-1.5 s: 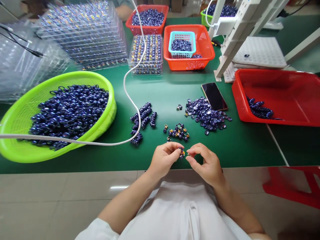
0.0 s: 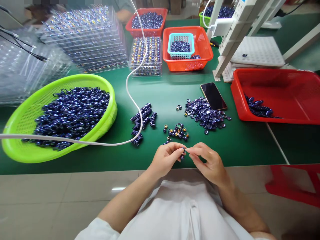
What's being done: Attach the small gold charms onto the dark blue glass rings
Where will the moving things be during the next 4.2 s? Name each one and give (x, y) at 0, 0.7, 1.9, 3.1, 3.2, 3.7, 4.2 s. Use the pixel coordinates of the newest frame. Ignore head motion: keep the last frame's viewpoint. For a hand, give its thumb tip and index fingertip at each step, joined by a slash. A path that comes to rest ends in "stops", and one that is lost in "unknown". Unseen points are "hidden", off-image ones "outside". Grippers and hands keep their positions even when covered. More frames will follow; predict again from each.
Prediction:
dark blue ring piece with gold charm: (183, 155) (184, 153) (185, 156) (186, 150) (185, 149) (187, 151) (181, 147)
small dark blue cap: hidden hidden hidden hidden (205, 134) (191, 145) (188, 149)
left hand: (186, 149)/(187, 150) (186, 150)/(187, 150) (183, 153)/(187, 149) (185, 149)/(187, 145) (184, 147)/(186, 144) (187, 149)/(190, 146) (183, 146)/(184, 143)
right hand: (193, 155)/(186, 152) (189, 159)/(179, 160) (191, 154)/(185, 148) (206, 136)/(204, 132) (207, 134)/(205, 131) (193, 148)/(192, 147) (192, 151)/(189, 149)

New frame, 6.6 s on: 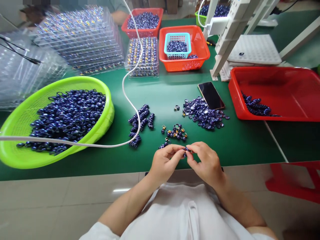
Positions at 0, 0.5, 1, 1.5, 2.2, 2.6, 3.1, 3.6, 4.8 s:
dark blue ring piece with gold charm: (185, 153) (188, 155) (185, 159) (173, 157) (166, 144) hidden hidden hidden hidden
dark blue ring piece with gold charm: hidden hidden hidden hidden hidden (177, 140) (185, 151) (184, 156) hidden
left hand: (184, 151)/(186, 151) (188, 158)/(186, 148) (190, 164)/(192, 156) (178, 165)/(177, 149) (124, 129)/(121, 120) (174, 147)/(177, 138) (185, 155)/(187, 150) (185, 159)/(188, 155) (161, 149)/(162, 145)
right hand: (190, 153)/(186, 148) (189, 157)/(186, 154) (186, 163)/(183, 160) (175, 161)/(167, 154) (188, 141)/(184, 137) (183, 143)/(180, 143) (191, 155)/(186, 148) (189, 156)/(184, 153) (188, 158)/(187, 161)

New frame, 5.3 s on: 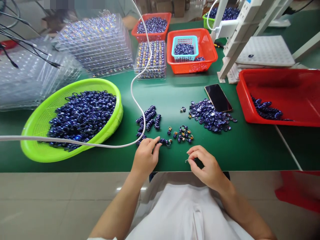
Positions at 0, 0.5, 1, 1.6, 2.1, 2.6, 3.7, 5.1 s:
dark blue ring piece with gold charm: hidden (185, 158) (188, 163) (192, 157) (191, 156) (191, 158) (188, 157) (193, 155)
tiny metal clip: (186, 161) (187, 165) (191, 168) (195, 157) hidden hidden hidden hidden
left hand: (160, 144)/(162, 138) (186, 160)/(188, 153) (189, 162)/(190, 159) (195, 162)/(193, 154) (193, 160)/(192, 154) (192, 160)/(195, 156) (190, 153)/(189, 151) (191, 159)/(197, 153)
right hand: (192, 160)/(192, 163) (191, 165)/(189, 167) (196, 168)/(194, 171) (199, 156)/(199, 161) (194, 155)/(196, 161) (193, 156)/(196, 161) (191, 163)/(190, 158) (196, 156)/(198, 160)

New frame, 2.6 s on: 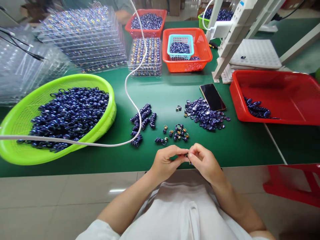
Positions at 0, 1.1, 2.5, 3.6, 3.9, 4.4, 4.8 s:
left hand: (188, 158)/(190, 153) (186, 151)/(185, 148) (186, 157)/(192, 151) (188, 160)/(188, 153) (188, 161)/(189, 152) (188, 161)/(190, 152) (187, 159)/(188, 152)
right hand: (189, 153)/(192, 158) (187, 160)/(186, 156) (192, 154)/(193, 157) (197, 148)/(198, 150) (198, 148)/(198, 151) (193, 151)/(192, 149) (194, 153)/(195, 154)

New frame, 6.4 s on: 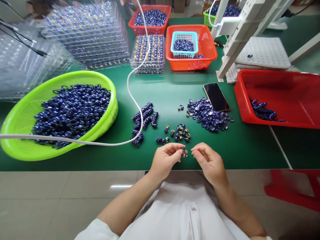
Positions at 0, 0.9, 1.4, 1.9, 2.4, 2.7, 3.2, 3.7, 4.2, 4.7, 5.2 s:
dark blue ring piece with gold charm: (185, 153) (185, 155) (186, 154) (188, 153) (188, 159) (183, 154) (186, 154) (183, 158) (187, 157) stops
left hand: (186, 151)/(185, 148) (187, 152)/(186, 149) (187, 153)/(190, 149) (190, 157)/(190, 150) (188, 156)/(190, 152) (184, 151)/(185, 149) (187, 153)/(187, 148) (185, 151)/(186, 149) (187, 155)/(188, 152) (183, 157)/(191, 151) (185, 157)/(190, 152)
right hand: (195, 152)/(193, 153) (189, 158)/(187, 155) (191, 155)/(191, 157) (190, 152)/(193, 155) (189, 153)/(190, 156) (191, 160)/(182, 160) (192, 157)/(191, 155) (190, 162)/(184, 162) (192, 157)/(188, 153) stops

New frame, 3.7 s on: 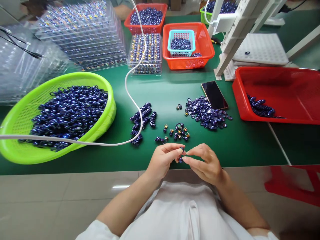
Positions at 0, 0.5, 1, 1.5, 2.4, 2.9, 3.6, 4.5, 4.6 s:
dark blue ring piece with gold charm: (182, 157) (185, 156) (184, 156) (185, 156) (186, 154) (189, 152) stops
small dark blue cap: hidden hidden hidden hidden hidden (208, 128) (191, 148) (188, 148) (187, 148)
right hand: (189, 160)/(183, 161) (190, 156)/(187, 152) (191, 157)/(185, 153) (191, 154)/(187, 153) (190, 152)/(189, 154) (210, 131)/(209, 127) (192, 151)/(192, 149) (190, 150)/(188, 147) (190, 150)/(188, 148)

